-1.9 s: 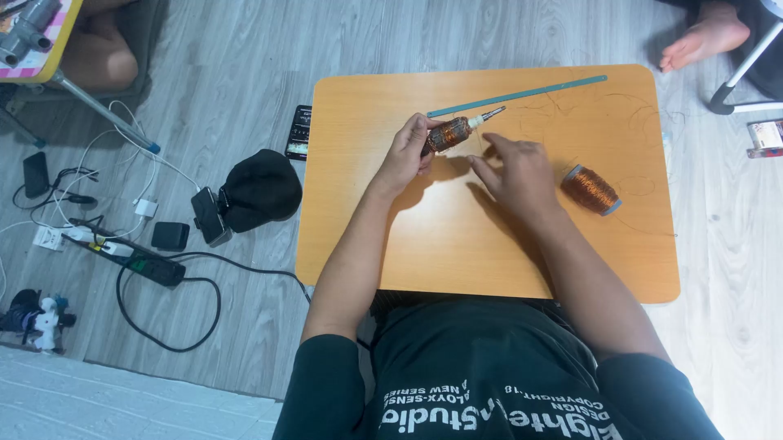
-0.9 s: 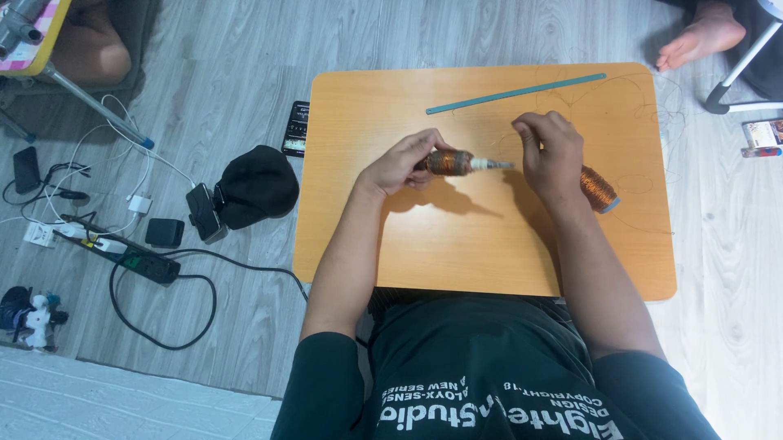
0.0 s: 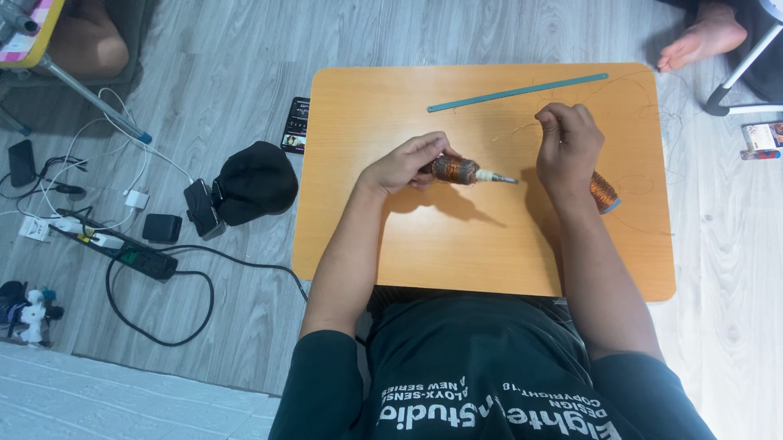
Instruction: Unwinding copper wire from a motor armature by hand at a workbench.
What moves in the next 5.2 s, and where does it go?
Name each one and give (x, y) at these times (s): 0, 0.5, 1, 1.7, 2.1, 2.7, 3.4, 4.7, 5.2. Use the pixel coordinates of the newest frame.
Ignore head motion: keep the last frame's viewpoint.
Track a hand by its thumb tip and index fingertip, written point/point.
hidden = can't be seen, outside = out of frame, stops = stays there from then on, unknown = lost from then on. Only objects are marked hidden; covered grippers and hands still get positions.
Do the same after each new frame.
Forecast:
motor armature with copper windings: (456, 170) (437, 133) (449, 136) (464, 169) (464, 173) (466, 162) (452, 127) (449, 131) (452, 141)
loose strand of thin copper wire: (536, 119) (512, 127) (493, 136) (474, 143) (487, 156) (489, 154) (504, 137) (548, 121) (548, 121)
left hand: (443, 141)/(452, 155) (412, 114)/(427, 124) (425, 118)/(438, 128) (449, 141)/(455, 157) (455, 148)/(451, 161) (458, 148)/(451, 155) (425, 114)/(431, 125) (427, 115)/(422, 132) (431, 121)/(438, 129)
right hand: (542, 109)/(539, 118) (511, 123)/(512, 129) (486, 144)/(490, 133) (475, 141)/(470, 142) (490, 157)/(482, 152) (495, 153)/(485, 149) (510, 138)/(503, 135) (557, 113)/(564, 90) (474, 153)/(503, 106)

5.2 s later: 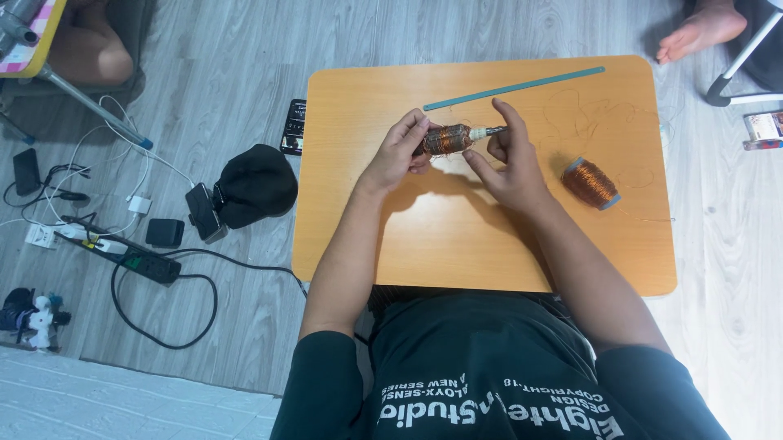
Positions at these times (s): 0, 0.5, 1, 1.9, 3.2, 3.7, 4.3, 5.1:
motor armature with copper windings: (448, 139) (425, 123) (448, 154) (433, 116) (457, 151) (434, 135) (450, 134) (452, 144)
loose strand of thin copper wire: (551, 116) (514, 110) (573, 100) (519, 113) (496, 126) (506, 118) (539, 123) (502, 130)
left hand: (426, 120)/(434, 128) (402, 110)/(410, 119) (433, 127)/(432, 138) (409, 107)/(417, 117) (439, 126)/(440, 140) (414, 117)/(424, 128) (423, 117)/(436, 127) (432, 121)/(436, 134)
right hand: (471, 151)/(498, 103) (520, 113)/(513, 109) (598, 93)/(589, 85) (497, 136)/(503, 120) (497, 132)/(494, 128) (509, 124)/(503, 120) (460, 160)/(471, 140) (500, 129)/(504, 136)

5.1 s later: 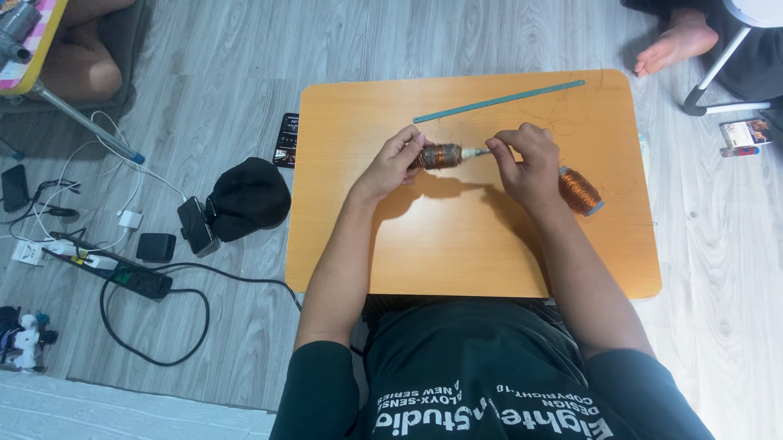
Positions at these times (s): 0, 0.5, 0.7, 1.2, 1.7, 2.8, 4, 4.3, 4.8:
motor armature with copper windings: (442, 155) (415, 125) (419, 150) (442, 180) (411, 117) (434, 129) (446, 151) stops
loose strand of thin copper wire: (489, 142) (492, 134) (497, 126) (503, 132) (490, 140) (518, 110) (488, 143) (497, 138) (496, 132)
left hand: (422, 133)/(426, 146) (389, 113)/(400, 125) (401, 127)/(407, 139) (434, 154)/(429, 166) (386, 110)/(394, 121) (405, 120)/(415, 130) (425, 132)/(432, 145) stops
right hand: (488, 140)/(491, 148) (493, 136)/(493, 142) (497, 128)/(499, 132) (503, 130)/(505, 135) (491, 139)/(495, 142) (471, 151)/(471, 131) (492, 144)/(490, 143) (500, 142)/(496, 140) (500, 136)/(492, 135)

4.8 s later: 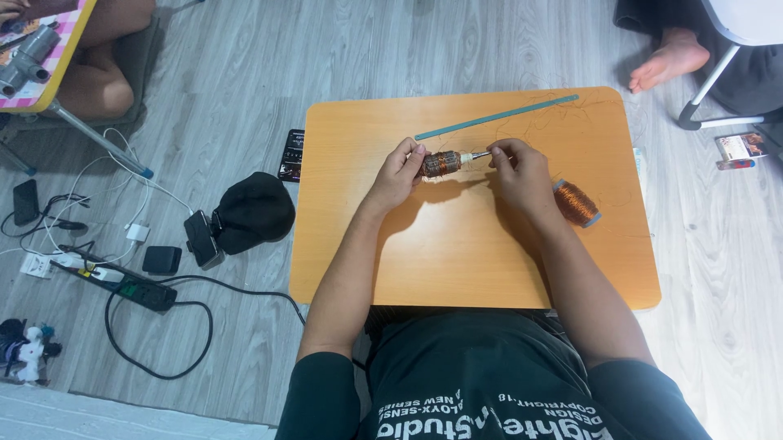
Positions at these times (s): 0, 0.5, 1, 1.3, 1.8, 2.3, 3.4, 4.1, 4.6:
motor armature with copper windings: (442, 163) (429, 150) (431, 149) (435, 152) (446, 168) (416, 138) (437, 152) (434, 154) (418, 143)
loose strand of thin copper wire: (492, 148) (491, 153) (488, 140) (488, 140) (503, 141) (492, 122) (462, 163) (501, 138) (505, 125)
left hand: (421, 146)/(427, 158) (403, 136)/(411, 146) (404, 136)/(411, 147) (410, 139)/(416, 151) (424, 148)/(430, 159) (389, 130)/(399, 139) (414, 141)/(421, 152) (411, 141)/(416, 150) (396, 133)/(404, 143)
right hand: (497, 152)/(488, 150) (493, 164)/(483, 159) (479, 158)/(481, 148) (477, 162)/(484, 145) (506, 142)/(508, 140) (490, 155)/(495, 136) (463, 166)/(467, 166) (506, 142)/(530, 102) (548, 125)/(559, 101)

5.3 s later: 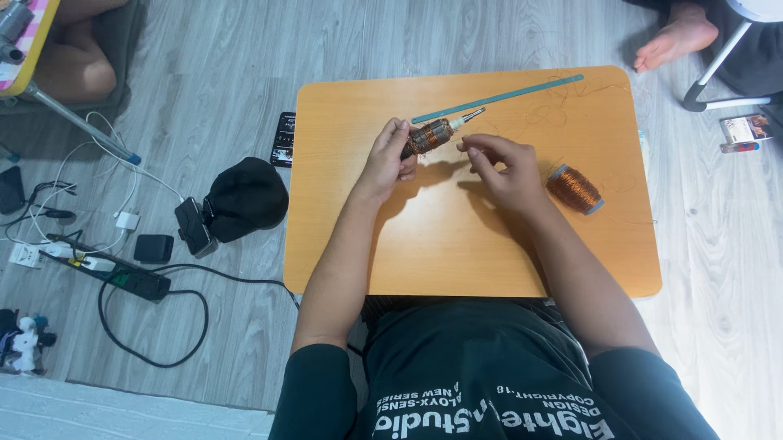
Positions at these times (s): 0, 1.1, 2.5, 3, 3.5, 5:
motor armature with copper windings: (431, 136) (439, 148) (412, 141) (404, 119) (423, 127) (440, 136)
loose strand of thin copper wire: (466, 145) (513, 117) (513, 117) (513, 117) (513, 117) (466, 152)
left hand: (405, 122)/(413, 132) (418, 129)/(429, 119) (387, 124)/(409, 128) (377, 112)/(392, 124) (396, 119)/(409, 128) (410, 125)/(427, 137)
right hand: (471, 152)/(463, 141) (442, 181)/(445, 157) (490, 132)/(509, 106) (541, 110)/(551, 92) (459, 154)/(464, 131) (459, 155)/(471, 170)

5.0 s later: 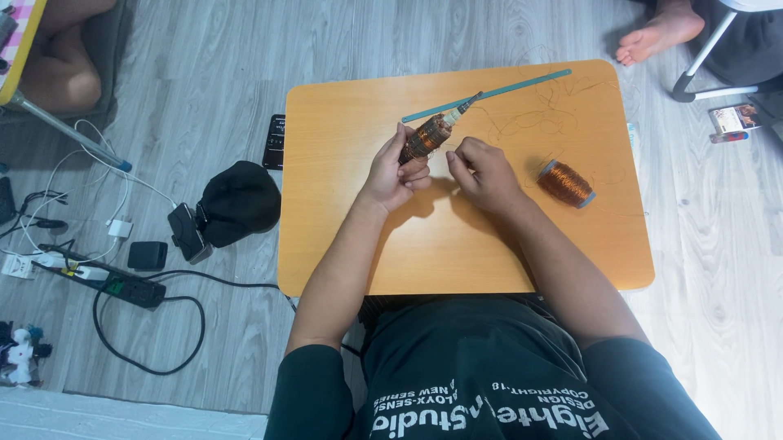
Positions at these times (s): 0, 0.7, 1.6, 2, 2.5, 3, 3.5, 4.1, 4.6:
motor armature with copper windings: (429, 136) (434, 160) (391, 120) (406, 123) (385, 110) (428, 135) (434, 146) (438, 156) (436, 159)
loose strand of thin copper wire: (453, 152) (489, 127) (510, 107) (531, 109) (531, 109) (473, 128) (507, 110) (514, 112) (499, 112)
left hand: (400, 125)/(417, 137) (409, 132)/(431, 134) (357, 113)/(380, 120) (370, 116)/(394, 120) (354, 112)/(376, 108) (397, 125)/(418, 123) (400, 128)/(420, 121) (421, 139)/(429, 134) (413, 132)/(431, 126)
right hand: (449, 154)/(462, 168) (492, 125)/(498, 137) (513, 105)/(519, 123) (495, 122)/(502, 96) (455, 158)/(469, 153) (481, 130)/(463, 119) (530, 102)/(517, 103) (552, 93)/(541, 96) (499, 111)/(499, 106)

